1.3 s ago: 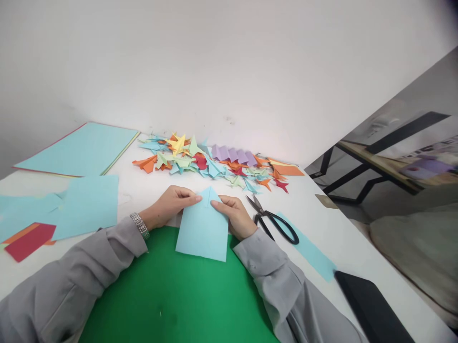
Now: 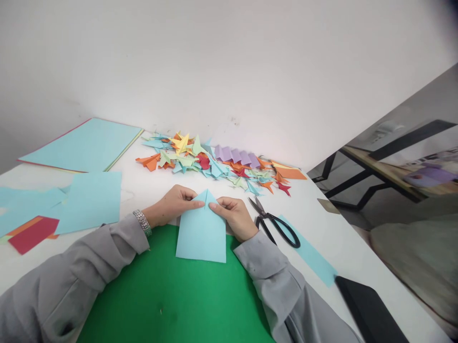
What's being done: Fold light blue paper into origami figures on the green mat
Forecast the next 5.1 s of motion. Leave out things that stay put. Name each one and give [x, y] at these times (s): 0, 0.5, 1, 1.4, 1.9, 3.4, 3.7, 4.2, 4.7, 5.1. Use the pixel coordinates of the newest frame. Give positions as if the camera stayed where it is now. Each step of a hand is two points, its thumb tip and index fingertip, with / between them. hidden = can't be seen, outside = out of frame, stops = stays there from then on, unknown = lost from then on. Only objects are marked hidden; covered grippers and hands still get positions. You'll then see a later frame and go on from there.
light blue paper with folded pointed tip: [203, 230] [205, 233] [206, 233] [204, 240] [201, 244] [213, 255] [216, 255] [211, 241] [207, 259] [202, 250]
left hand: [207, 205]/[196, 211] [206, 199]/[194, 210] [205, 200]/[192, 209] [204, 201]/[202, 204] [206, 205]/[200, 209] [200, 215]/[198, 221] [198, 212]/[196, 218] [202, 200]/[201, 205] [205, 213]/[203, 219] [201, 209]/[198, 218]
right hand: [210, 205]/[212, 210] [209, 204]/[210, 209] [209, 203]/[211, 209] [204, 209]/[209, 215] [205, 207]/[204, 211] [204, 216]/[208, 221] [208, 215]/[212, 221] [212, 206]/[214, 212] [203, 209]/[211, 220] [209, 202]/[214, 213]

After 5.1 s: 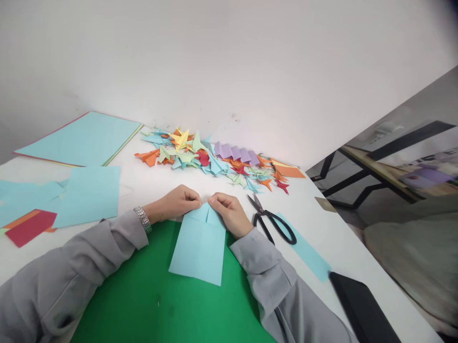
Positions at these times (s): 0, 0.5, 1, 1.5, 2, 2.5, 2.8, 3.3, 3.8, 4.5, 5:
light blue paper with folded pointed tip: [200, 245] [213, 227] [204, 233] [202, 220] [202, 234] stops
left hand: [200, 205]/[196, 213] [194, 199]/[193, 204] [208, 201]/[189, 208] [200, 189]/[176, 196] [193, 209]/[196, 214] [194, 212]/[194, 214] [195, 213]/[193, 214] [195, 211]/[193, 213] [195, 212]/[195, 213] [196, 212]/[195, 211] [195, 211]/[200, 207]
right hand: [208, 198]/[212, 209] [225, 188]/[230, 198] [217, 191]/[220, 204] [215, 192]/[216, 200] [205, 206]/[207, 205] [209, 210]/[213, 215] [209, 211]/[211, 217] [211, 215]/[207, 209] [208, 218]/[209, 219] [193, 238]/[197, 213] [193, 242]/[199, 215]

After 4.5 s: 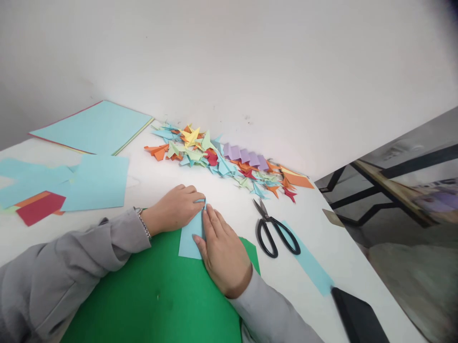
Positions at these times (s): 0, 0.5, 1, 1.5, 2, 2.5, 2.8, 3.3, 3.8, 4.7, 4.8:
left hand: [201, 210]/[200, 209] [201, 209]/[206, 205] [201, 210]/[206, 205] [200, 208]/[203, 204] [199, 208]/[204, 205] [200, 209]/[205, 206] [200, 208]/[205, 206] [201, 208]/[205, 207] [201, 209]/[205, 207] [197, 217]/[206, 222] [197, 217]/[206, 222]
right hand: [196, 235]/[202, 211] [196, 239]/[204, 213] [196, 240]/[203, 214] [196, 240]/[203, 213] [200, 243]/[208, 215] [201, 245]/[205, 220] [200, 245]/[204, 221] [202, 246]/[205, 222] stops

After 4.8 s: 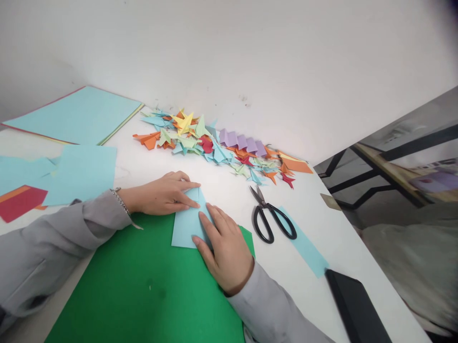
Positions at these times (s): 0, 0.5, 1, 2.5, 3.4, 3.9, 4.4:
right hand: [195, 236]/[199, 214] [194, 236]/[198, 214] [195, 236]/[199, 215] [195, 236]/[199, 214] [195, 236]/[199, 214] [195, 236]/[206, 208] [195, 236]/[201, 211]

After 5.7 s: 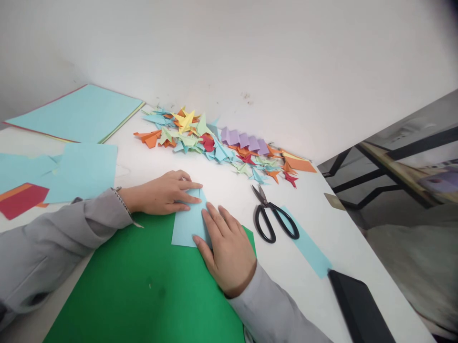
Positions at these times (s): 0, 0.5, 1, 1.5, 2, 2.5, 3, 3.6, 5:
left hand: [189, 208]/[200, 205] [189, 208]/[202, 206] [189, 213]/[200, 207] [191, 209]/[199, 207] [191, 207]/[198, 206] [192, 205]/[200, 206] [191, 205]/[200, 206] [191, 207]/[199, 206] [198, 211]/[205, 195]
right hand: [196, 235]/[202, 212] [196, 235]/[202, 212] [196, 234]/[204, 207] [188, 230]/[202, 200] [191, 230]/[204, 200] [192, 236]/[208, 210] [202, 235]/[212, 209] [202, 214]/[205, 196] [188, 228]/[202, 202]

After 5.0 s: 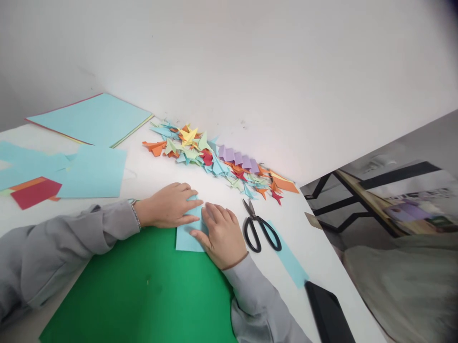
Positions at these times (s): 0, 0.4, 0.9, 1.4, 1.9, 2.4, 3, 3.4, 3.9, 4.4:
light blue paper with folded pointed tip: [196, 227] [184, 227] stops
left hand: [197, 217]/[203, 204] [191, 213]/[200, 207] [190, 212]/[188, 213] [190, 211]/[185, 213] [190, 214]/[189, 211] [182, 202]/[178, 199] [182, 205]/[175, 199] [183, 201]/[179, 197] [180, 205]/[175, 201] [180, 200]/[179, 203]
right hand: [187, 232]/[200, 210] [185, 229]/[198, 207] [185, 225]/[194, 205] [191, 204]/[192, 194] [200, 202]/[198, 191] [195, 205]/[187, 201] [190, 206]/[186, 207] [187, 210]/[183, 208] stops

